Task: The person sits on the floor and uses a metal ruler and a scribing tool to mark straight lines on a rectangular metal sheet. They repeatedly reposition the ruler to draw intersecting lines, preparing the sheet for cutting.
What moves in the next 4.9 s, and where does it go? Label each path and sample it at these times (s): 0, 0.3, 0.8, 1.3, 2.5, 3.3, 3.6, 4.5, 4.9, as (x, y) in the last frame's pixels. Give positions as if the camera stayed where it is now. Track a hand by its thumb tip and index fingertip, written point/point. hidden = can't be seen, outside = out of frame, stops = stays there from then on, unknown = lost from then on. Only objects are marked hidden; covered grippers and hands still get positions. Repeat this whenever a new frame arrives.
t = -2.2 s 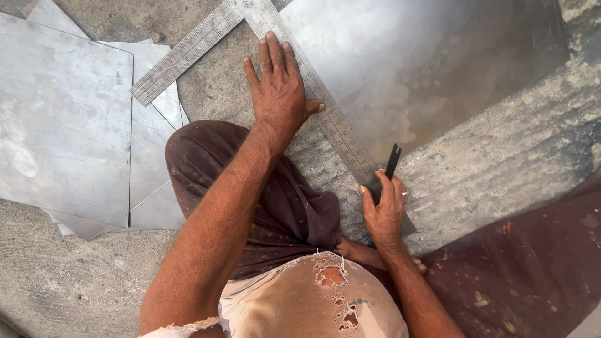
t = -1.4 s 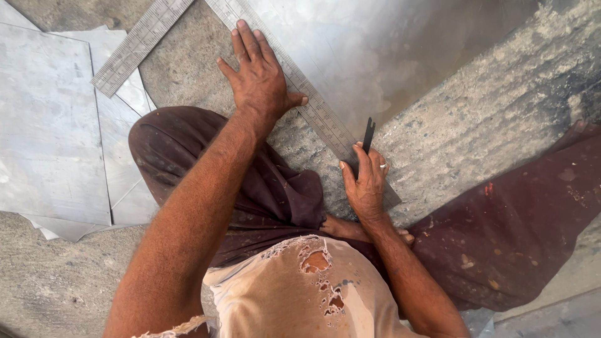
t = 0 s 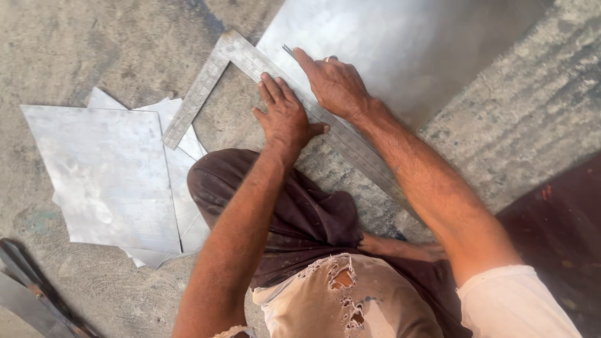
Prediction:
L-shaped steel ruler: (308, 109) (305, 108) (302, 110) (313, 120) (299, 124) (305, 118) (301, 120) (298, 124) (298, 127)
black forked scribing tool: (291, 53) (266, 49) hidden hidden (399, 178) (400, 174) (390, 174) (375, 172) (375, 171)
left hand: (329, 132)/(277, 80) (329, 131)/(280, 79) (329, 133)/(282, 76) (327, 131)/(274, 79) (222, 89)/(205, 72) (208, 91)/(198, 73) (212, 89)/(201, 64) (209, 88)/(199, 66) (208, 89)/(199, 69)
right hand: (308, 71)/(291, 43) (279, 73)/(265, 40) (274, 75)/(260, 43) (421, 195)/(402, 172) (372, 205)/(386, 183) (375, 198)/(390, 174) (366, 196)/(381, 173) (360, 194)/(370, 174) (358, 195)/(369, 175)

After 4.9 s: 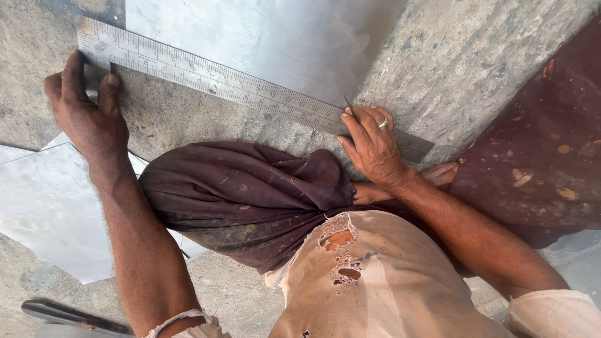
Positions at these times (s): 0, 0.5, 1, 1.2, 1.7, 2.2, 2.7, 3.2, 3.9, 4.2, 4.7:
L-shaped steel ruler: (242, 88) (243, 88) (255, 89) (256, 87) (249, 86) (249, 85) (249, 84) (254, 82) (249, 77) (244, 74) (242, 68)
black forked scribing tool: (350, 108) (352, 105) (349, 103) (351, 103) (354, 102) (356, 104) (356, 104) (358, 105) (374, 107) (377, 104) (381, 102)
left hand: (113, 82)/(85, 62) (111, 84)/(82, 62) (114, 76)/(83, 53) (120, 75)/(80, 53) (118, 72)/(79, 49) (122, 69)/(81, 46) (127, 73)/(72, 46) (241, 92)/(167, 56) (227, 89)/(167, 50) (154, 76)/(139, 28) (139, 54)/(134, 22)
right hand: (340, 141)/(344, 116) (339, 139)/(343, 115) (339, 138)/(343, 116) (338, 137)/(343, 115) (340, 137)/(344, 115) (341, 137)/(344, 115) (341, 137)/(344, 115) (342, 137)/(346, 115) (352, 135)/(357, 114) (354, 134)/(358, 112) (357, 133)/(361, 109)

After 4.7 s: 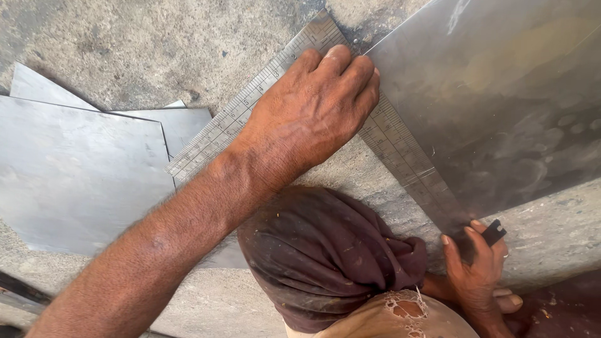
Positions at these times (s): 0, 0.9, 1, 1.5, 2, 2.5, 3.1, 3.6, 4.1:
L-shaped steel ruler: (399, 146) (398, 145) (398, 147) (396, 155) (401, 171) (410, 168) (414, 168) (418, 162) (418, 163)
black forked scribing tool: (492, 233) (493, 233) (493, 233) (482, 228) (472, 224) (482, 223) (491, 226) (496, 225) (498, 226)
left hand: (336, 99)/(364, 70) (337, 97)/(362, 72) (336, 98)/(364, 73) (366, 151)/(352, 82) (380, 164)/(341, 87) (392, 156)/(348, 89) (398, 157)/(359, 96) (403, 153)/(361, 107) (402, 155)/(355, 105)

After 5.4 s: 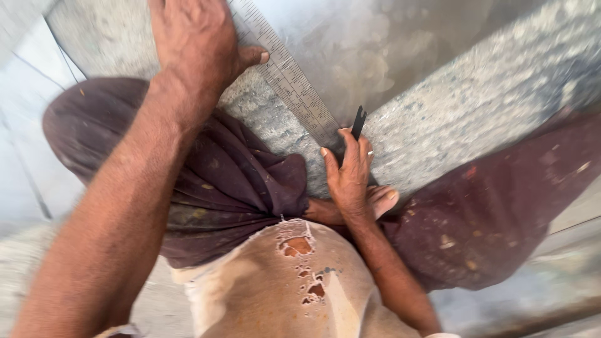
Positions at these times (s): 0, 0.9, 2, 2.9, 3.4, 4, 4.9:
L-shaped steel ruler: (280, 70) (272, 83) (268, 78) (267, 65) (267, 65) (268, 60) (276, 73)
black forked scribing tool: (358, 124) (328, 122) (401, 93) hidden hidden hidden (294, 46)
left hand: (263, 58)/outside (237, 59)/outside (242, 58)/outside (265, 57)/outside (265, 56)/outside (263, 59)/outside (297, 103)/(238, 21)
right hand: (323, 150)/(342, 130) (306, 151)/(322, 132) (401, 109)/(401, 101) outside (266, 15)/outside (330, 118)/(318, 85) (311, 78)/(304, 44)

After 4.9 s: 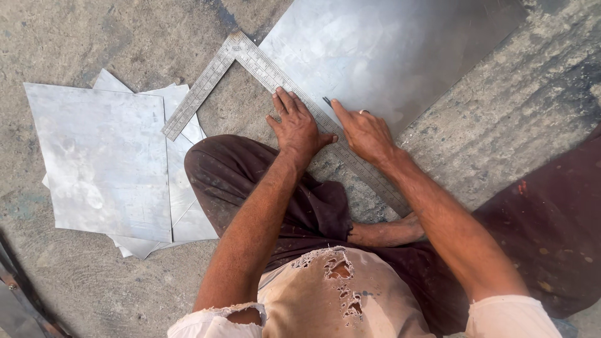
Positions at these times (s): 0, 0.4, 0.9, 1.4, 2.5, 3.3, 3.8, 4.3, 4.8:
L-shaped steel ruler: (317, 120) (316, 120) (320, 125) (320, 125) (311, 147) (316, 152) stops
black forked scribing tool: (329, 102) hidden hidden hidden (384, 179) (468, 204) (460, 159) (460, 181) (520, 117)
rectangular metal sheet: (390, 42) (390, 42) (390, 42) (390, 42) (390, 42) (373, 53) (391, 51) (374, 119) (399, 87)
left hand: (337, 142)/(291, 95) (335, 141)/(289, 98) (333, 142)/(287, 95) (332, 143)/(285, 96) (313, 152)/(287, 110) (310, 95)/(294, 95) (330, 98)/(328, 99) (326, 192)/(325, 198) (362, 182)/(363, 188)
right hand: (346, 122)/(335, 100) (377, 162)/(358, 140) (367, 154)/(347, 134) (351, 138)/(333, 120) (389, 191)/(393, 189) (451, 218)/(447, 204) (454, 164)/(437, 158) (454, 189)/(448, 182) (490, 130)/(488, 127)

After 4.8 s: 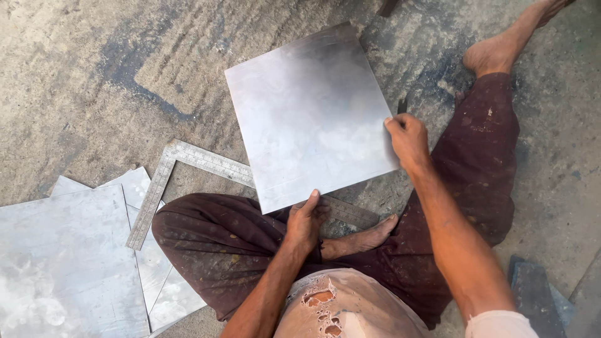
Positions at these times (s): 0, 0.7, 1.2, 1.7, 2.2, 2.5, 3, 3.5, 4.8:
L-shaped steel ruler: (242, 175) (259, 184) (246, 198) (236, 199) (241, 199) (244, 219) (175, 176) (88, 163) (145, 132)
black forked scribing tool: (402, 108) (356, 183) (345, 188) (343, 184) (342, 182) (358, 202) (347, 165) (304, 64) hidden
rectangular metal sheet: (313, 113) (311, 96) (311, 96) (311, 96) (311, 96) (311, 96) (311, 96) (314, 87) (325, 103)
left hand: (316, 195)/(320, 201) (323, 218)/(322, 215) (296, 207)/(301, 202) (289, 204)/(281, 202) (284, 185)/(277, 184) (277, 197)/(274, 195) (157, 168)/(139, 176) (95, 174)/(95, 170) (204, 138)/(191, 115)
right hand: (388, 122)/(388, 122) (350, 217)/(354, 198) (349, 223)/(351, 205) (348, 224)/(347, 197) (345, 226)/(344, 197) (360, 254)/(359, 223) (339, 200)/(336, 181) (294, 95)/(304, 71) (319, 125)/(326, 103)

